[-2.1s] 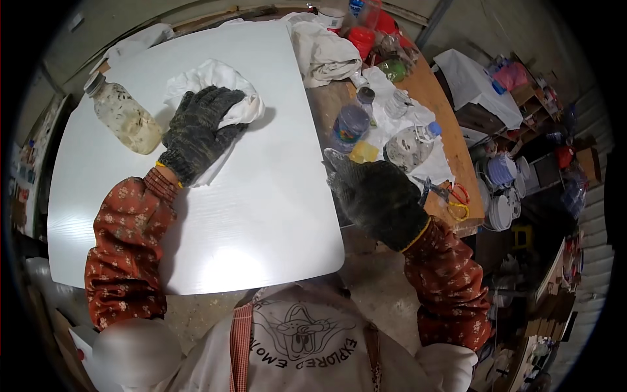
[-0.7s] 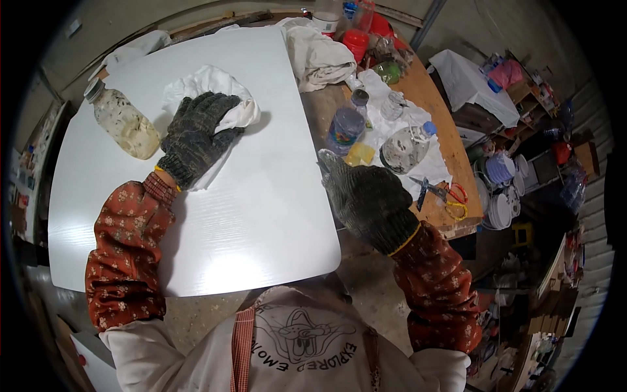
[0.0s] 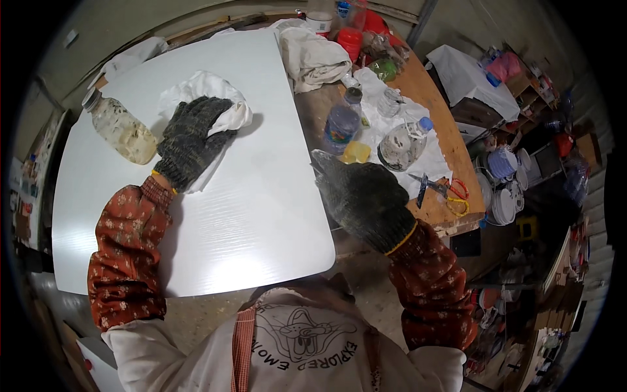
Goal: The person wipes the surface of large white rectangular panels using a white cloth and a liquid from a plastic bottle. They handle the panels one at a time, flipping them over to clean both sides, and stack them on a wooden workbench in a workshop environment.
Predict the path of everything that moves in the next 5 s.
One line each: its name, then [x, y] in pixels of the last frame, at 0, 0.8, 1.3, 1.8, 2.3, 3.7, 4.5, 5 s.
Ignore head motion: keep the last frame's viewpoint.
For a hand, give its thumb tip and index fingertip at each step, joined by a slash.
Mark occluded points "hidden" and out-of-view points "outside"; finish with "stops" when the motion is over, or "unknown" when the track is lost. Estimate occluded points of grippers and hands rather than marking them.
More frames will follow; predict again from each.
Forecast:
clear plastic bottle with white cap: [122, 128] [122, 128] [122, 128] [150, 79] [428, 131] [49, 209] [62, 205] [100, 185]
white wiping cloth: [210, 108] [168, 178] [103, 226] [93, 210] [161, 145] [216, 114] [208, 92] [209, 110]
small dark scraper blade: [315, 166] [323, 221] [323, 221] [323, 221] [323, 221] hidden hidden hidden
left hand: [220, 131]/[228, 102] [189, 197]/[186, 173] [103, 244]/[92, 226] [92, 230]/[83, 214] [175, 166]/[160, 134] [59, 222]/[62, 205] [86, 235]/[65, 191] [99, 205]/[99, 165]
right hand: [329, 180]/[336, 163] [386, 207]/[393, 187] [216, 170]/[212, 91] [163, 86]/[178, 52] [403, 147]/[430, 126] [184, 162]/[186, 127] [196, 103]/[202, 85] [210, 102]/[201, 110]

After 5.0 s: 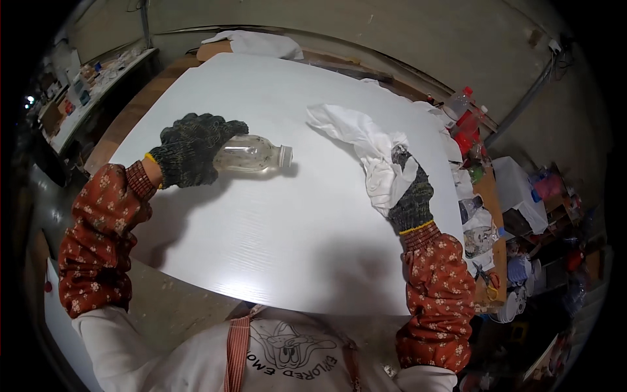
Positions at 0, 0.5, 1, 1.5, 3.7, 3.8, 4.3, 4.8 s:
clear plastic bottle with white cap: [249, 156] [271, 151] [227, 124] [171, 116] [144, 113] [131, 114] [135, 132] [141, 127]
white wiping cloth: [370, 152] [365, 153] [325, 149] [287, 139] [366, 139] stops
left hand: [212, 171]/[239, 129] [226, 154]/[259, 126] [206, 160]/[215, 109] [173, 163]/[153, 118] [146, 130]/[157, 112] [142, 131]/[146, 112] [143, 145]/[142, 121] [158, 154]/[150, 135]
right hand: [396, 153]/[378, 152] [392, 155]/[382, 150] [340, 168]/[346, 154] [310, 172]/[313, 148] [439, 286]/[440, 285] [435, 294]/[437, 290] [428, 301]/[428, 290] [459, 289]/[465, 277]

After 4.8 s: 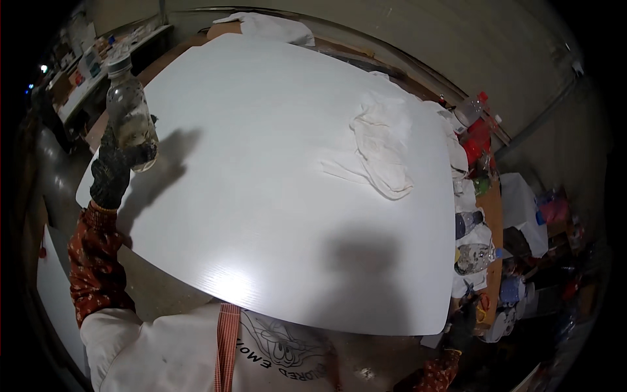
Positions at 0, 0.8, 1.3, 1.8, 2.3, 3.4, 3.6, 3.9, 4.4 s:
clear plastic bottle with white cap: [130, 116] [145, 113] [148, 114] [141, 116] [131, 131] [75, 146] [68, 172] [58, 186] [90, 149]
white wiping cloth: [380, 147] [380, 147] [380, 147] [380, 147] [380, 147] [188, 117] [304, 67] [397, 88] [216, 73]
left hand: [147, 145]/[141, 123] [172, 174]/[169, 145] [180, 174]/[177, 146] [181, 180]/[172, 144] [179, 162]/[175, 135] [96, 158]/[91, 147] [85, 187]/[71, 178] [79, 196]/[61, 187] [111, 167]/[98, 152]
right hand: [459, 310]/[466, 299] [319, 177]/[307, 157] [321, 172]/[306, 154] [332, 181]/[315, 157] [475, 290]/[478, 282] [213, 149]/[206, 121] [311, 86]/[317, 73] [396, 97]/[406, 97] [232, 104]/[232, 77]

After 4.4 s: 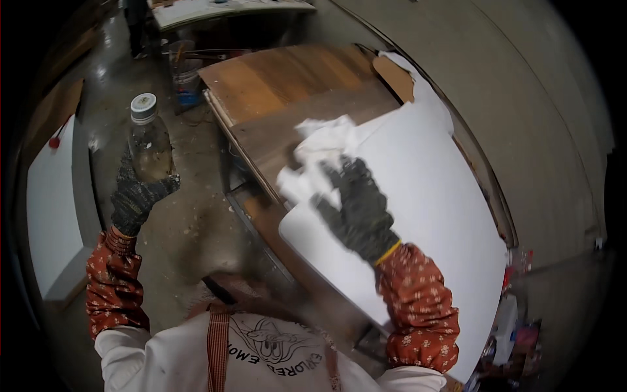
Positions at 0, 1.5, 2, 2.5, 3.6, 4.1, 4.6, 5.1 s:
clear plastic bottle with white cap: [151, 143] [256, 249] [280, 268] [357, 300] [246, 208] [240, 201] [237, 212] [229, 207]
white wiping cloth: [316, 162] [411, 337] [400, 324] [408, 338] [269, 337] [292, 310] [339, 279] [306, 302]
left hand: [167, 176]/[158, 150] [245, 270]/[266, 232] [252, 268]/[282, 239] [316, 282]/[366, 266] [237, 241]/[240, 187] [234, 239]/[236, 183] [232, 247]/[234, 194] [232, 243]/[235, 193]
right hand: [318, 197]/[332, 159] [402, 321]/[435, 309] [400, 311]/[417, 292] [418, 322]/[411, 297] [276, 322]/[288, 303] [316, 300]/[322, 277] [350, 276]/[372, 249] [314, 296]/[341, 269]

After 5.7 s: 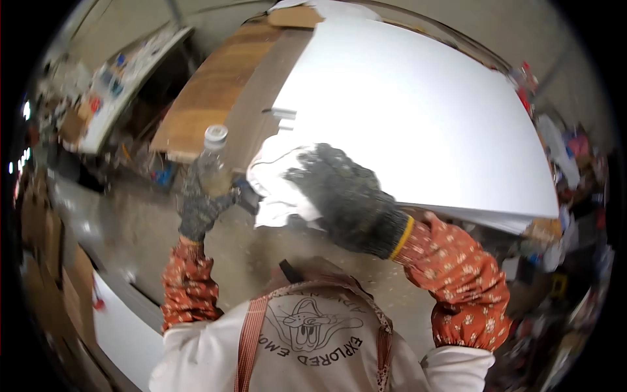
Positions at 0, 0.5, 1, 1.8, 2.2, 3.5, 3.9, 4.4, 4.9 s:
clear plastic bottle with white cap: [214, 164] [225, 163] [239, 165] [393, 128] [381, 106] [270, 92] [273, 101] [276, 107] [273, 98]
white wiping cloth: [281, 183] [390, 118] [379, 112] [442, 133] [444, 99] [340, 60] [345, 107] [342, 85] [333, 37]
left hand: [236, 195]/[207, 156] [238, 193]/[210, 160] [239, 189]/[223, 153] [368, 111]/[397, 92] [354, 115]/[369, 82] [281, 107]/[274, 87] [284, 117]/[273, 96] [284, 122]/[272, 100] [283, 113]/[275, 92]
right hand: [300, 201]/[289, 164] [406, 137]/[414, 112] [402, 124]/[406, 106] [454, 139]/[432, 125] [459, 116]/[465, 95] [347, 75]/[357, 57] [357, 123]/[367, 94] [351, 87]/[357, 64] [341, 44]/[351, 35]

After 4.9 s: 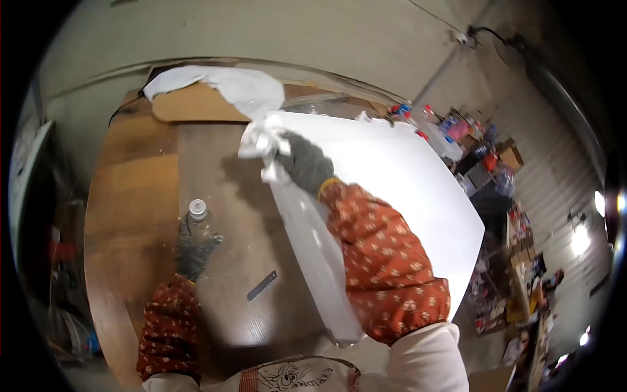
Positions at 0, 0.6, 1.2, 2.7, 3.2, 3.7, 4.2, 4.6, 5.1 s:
white wiping cloth: [265, 145] [438, 378] [429, 327] hidden [462, 365] [463, 336] [471, 273] [465, 307] [457, 334]
large white panel: [382, 191] [382, 191] [383, 221] [393, 289] [394, 295] [397, 281] [410, 247] [415, 237] [424, 262]
left hand: [215, 238]/[198, 214] [218, 203]/[202, 173] [304, 150]/[291, 138] [370, 391]/[375, 386] [371, 384]/[381, 378] [387, 387]/[398, 375] [453, 334]/[449, 339] [454, 319]/[460, 305] [329, 338]/[328, 318]
right hand: [278, 155]/[283, 139] [433, 389]/[433, 385] [415, 335]/[423, 329] [457, 348]/[454, 339] [456, 361]/[454, 352] [453, 345]/[451, 339] [469, 279]/[466, 275] [457, 316]/[462, 310] [458, 334]/[465, 323]

